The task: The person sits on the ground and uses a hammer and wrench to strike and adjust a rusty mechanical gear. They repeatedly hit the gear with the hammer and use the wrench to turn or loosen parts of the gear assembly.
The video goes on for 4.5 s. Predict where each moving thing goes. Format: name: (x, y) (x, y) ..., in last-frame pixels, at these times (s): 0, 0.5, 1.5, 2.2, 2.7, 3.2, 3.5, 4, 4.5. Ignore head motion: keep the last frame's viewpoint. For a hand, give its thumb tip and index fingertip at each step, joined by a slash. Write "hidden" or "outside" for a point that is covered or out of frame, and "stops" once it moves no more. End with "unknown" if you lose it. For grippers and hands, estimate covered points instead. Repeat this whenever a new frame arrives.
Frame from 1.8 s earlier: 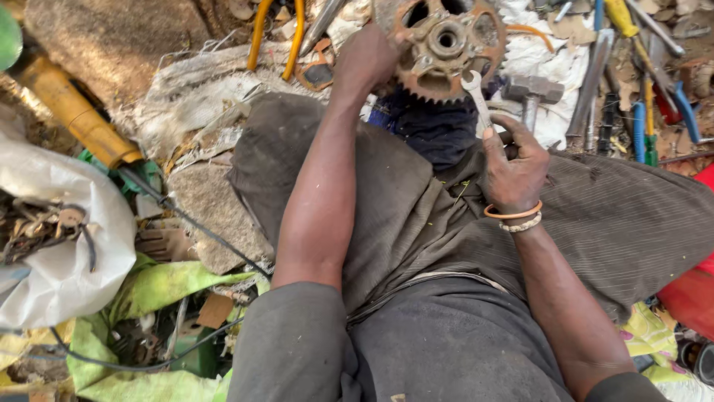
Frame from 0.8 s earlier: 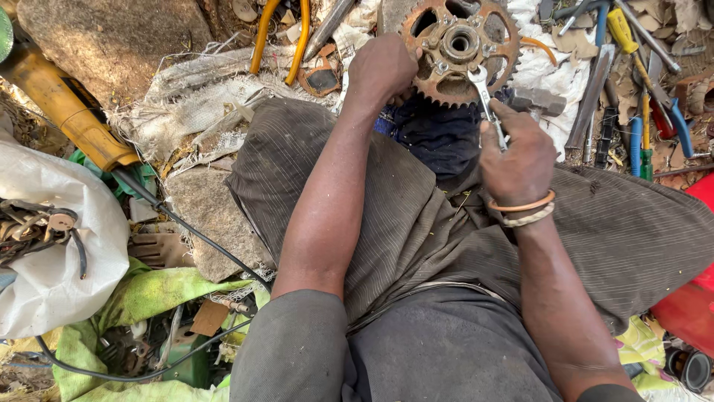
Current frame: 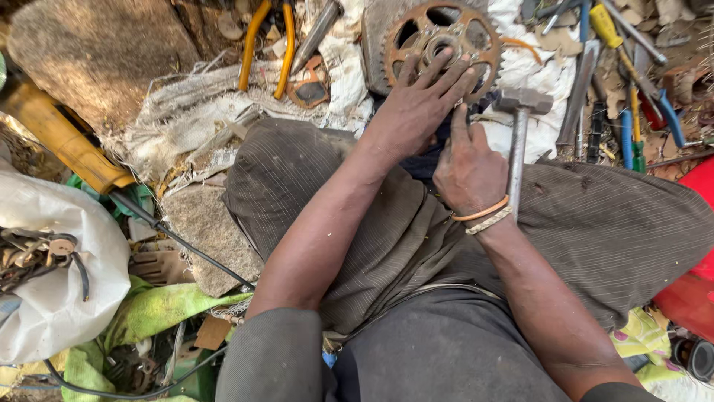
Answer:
rusty sprocket gear with hub: (442, 54) (452, 56) (440, 50) (445, 44) (438, 36) (431, 44) (429, 54) (432, 43) (448, 88)
silver open-ended wrench: (460, 106) (482, 98) (553, 51) (562, 39) (557, 38) (549, 47) (537, 52) (517, 62) (497, 71)
flat dark steel chisel: (578, 95) (578, 95) (582, 97) outside outside outside outside (614, 95) (617, 116)
left hand: (435, 101)/(471, 56) (456, 86)/(476, 57) (502, 62)/(492, 40) (497, 28)/(495, 34) (500, 23)/(495, 30) (500, 24)/(496, 27) (493, 32)/(490, 29) (497, 40)/(487, 36) (471, 118)/(482, 99)
right hand: (449, 147)/(465, 103) (478, 141)/(484, 113) (554, 133)/(592, 123) (681, 134)/outside outside outside (703, 131)/(704, 125) (569, 126)/(591, 114) (527, 101)/(512, 59)

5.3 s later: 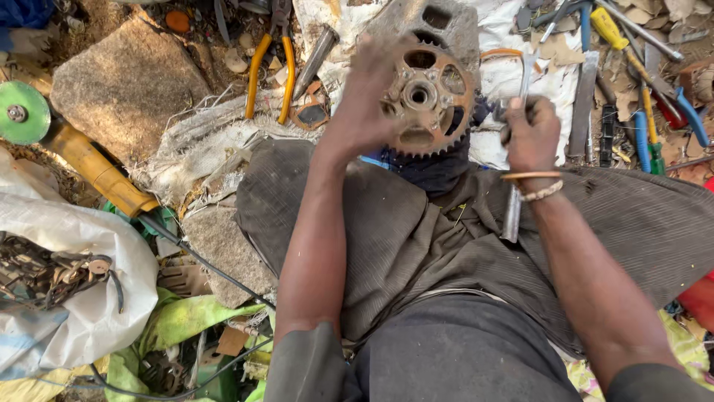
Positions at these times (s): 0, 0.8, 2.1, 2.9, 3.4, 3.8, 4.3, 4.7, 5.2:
rusty sprocket gear with hub: (419, 97) (429, 58) (431, 70) (432, 72) (434, 67) (433, 70) (419, 84) stops
silver open-ended wrench: (523, 95) (524, 58) (461, 136) (463, 133) (455, 139) (470, 139) (495, 97) (487, 92) (486, 88)
left hand: (420, 111)/(397, 40) (375, 49)/(366, 61) (389, 64)/(369, 55) (392, 66)/(376, 54) (391, 65)/(377, 54) (391, 61)/(381, 64) (370, 72)/(370, 76) stops
right hand: (507, 93)/(507, 96) (519, 57)/(524, 46) (466, 136)/(465, 121) (465, 135)/(465, 119) (454, 141)/(455, 124) (469, 141)/(474, 126) (469, 103)/(488, 95) (447, 102)/(484, 91) (441, 103)/(479, 87)

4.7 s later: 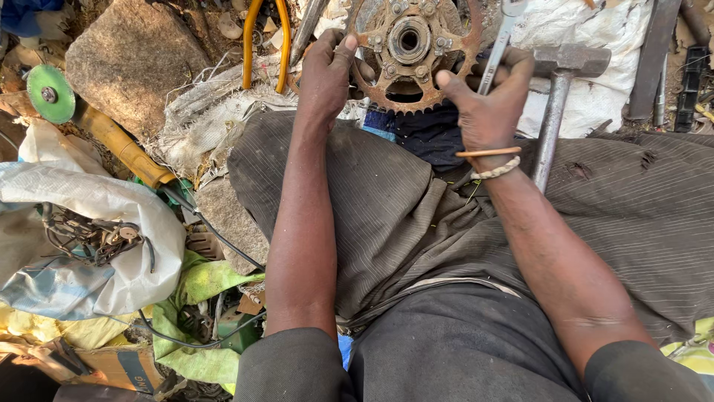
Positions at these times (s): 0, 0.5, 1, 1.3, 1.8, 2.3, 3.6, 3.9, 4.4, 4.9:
rusty sprocket gear with hub: (412, 45) (415, 43) (417, 41) (421, 32) (441, 29) (448, 29) (430, 72) (427, 48) (433, 50) (434, 51)
silver open-ended wrench: (494, 56) (493, 51) (491, 49) (500, 45) (499, 24) (493, 24) (507, 121) (503, 105) (479, 114) (473, 112)
left hand: (350, 35)/(358, 40) (354, 35)/(361, 39) (353, 32)/(363, 32) (361, 22)/(359, 7) (423, 37)/(417, 17) (431, 30)/(422, 23) (383, 33)/(354, 26) (378, 32)/(371, 28) (385, 21)/(359, 15) (392, 28)/(365, 7)
right hand: (442, 71)/(493, 54) (435, 72)/(485, 48) (446, 65)/(488, 40) (450, 59)/(492, 31) (469, 42)/(499, 15) (463, 41)/(499, 12) (493, 133)/(512, 98) (491, 134)/(508, 99) (476, 134)/(487, 104) (469, 136)/(481, 96)

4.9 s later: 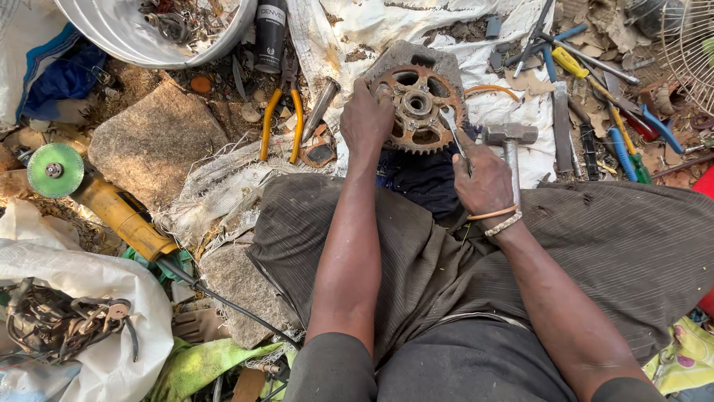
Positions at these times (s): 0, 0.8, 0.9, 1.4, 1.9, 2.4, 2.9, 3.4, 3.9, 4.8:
silver open-ended wrench: (457, 140) outside outside outside outside (480, 138) (461, 125) (475, 107) (468, 112) (482, 107)
left hand: (386, 91)/(362, 81) (388, 85)/(371, 86) (389, 85)/(373, 85) (386, 74)/(373, 72) (388, 74)/(373, 73) (379, 80)/(366, 78) (378, 80)/(367, 77) (378, 81)/(367, 77) (376, 85)/(363, 75) (375, 79)/(363, 78)
right hand: (458, 158)/(460, 129) outside outside outside outside (482, 152)/(490, 133) (465, 136)/(469, 124) (487, 109)/(484, 105) (486, 115)/(480, 111) (496, 119)/(495, 112)

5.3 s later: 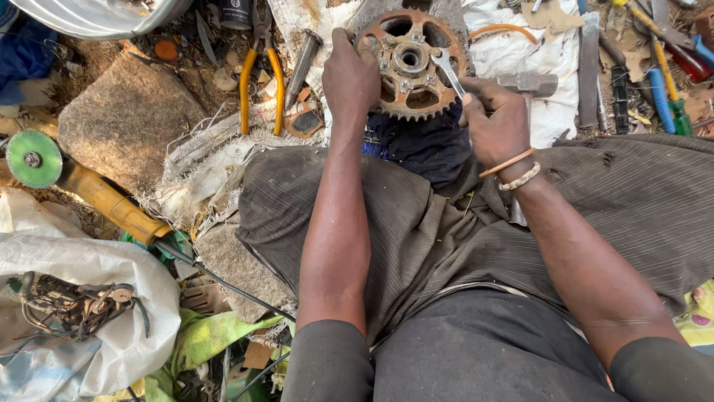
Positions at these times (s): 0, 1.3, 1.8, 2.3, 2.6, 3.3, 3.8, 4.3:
rusty sprocket gear with hub: (408, 64) (422, 54) (422, 51) (423, 49) (422, 52) (419, 56) (418, 61) (428, 54)
silver open-ended wrench: (454, 82) (469, 70) (471, 67) (471, 65) (470, 69) (464, 69) (474, 82) (468, 68)
left hand: (363, 45)/(349, 41) (380, 42)/(368, 16) (383, 40)/(369, 15) (388, 32)/(368, 11) (389, 32)/(368, 15) (379, 31)/(357, 10) (393, 25)/(378, 4) (439, 54)/(434, 28)
right hand: (467, 96)/(460, 81) (472, 86)/(469, 63) (471, 85)/(469, 62) (472, 79)/(471, 57) (469, 80)/(469, 58) (467, 82)/(468, 63) (464, 85)/(471, 69) (467, 80)/(467, 61)

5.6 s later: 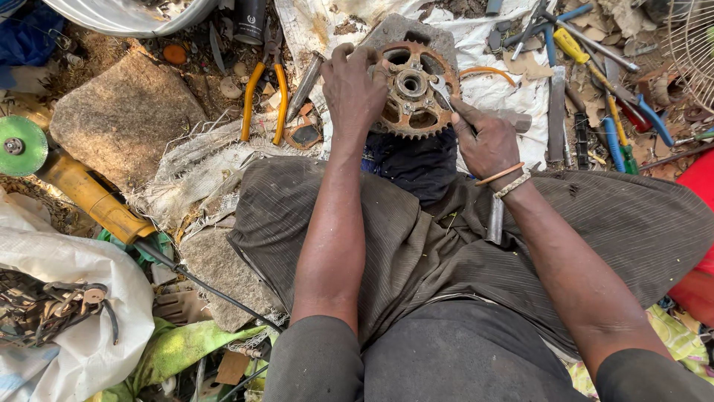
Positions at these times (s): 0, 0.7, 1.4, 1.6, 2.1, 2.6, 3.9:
rusty sprocket gear with hub: (409, 88) (411, 92) (410, 90) (416, 86) (419, 69) (417, 73) (413, 80)
silver open-ended wrench: (451, 105) (504, 116) (482, 84) (496, 72) (493, 78) (552, 151) hidden
flat dark steel chisel: (557, 116) (557, 116) (557, 116) (557, 116) (557, 116) (557, 116) (498, 137)
left hand: (383, 65)/(376, 57) (388, 51)/(383, 48) (392, 48)/(388, 36) (386, 55)/(379, 36) (377, 57)/(371, 26) (386, 63)/(371, 26) (523, 132)/(524, 124)
right hand: (454, 116)/(453, 99) (467, 120)/(484, 116) (437, 101)/(469, 88) (447, 86)/(479, 72) (464, 85)/(475, 83) (558, 139)/(573, 134) (549, 168)/(557, 160)

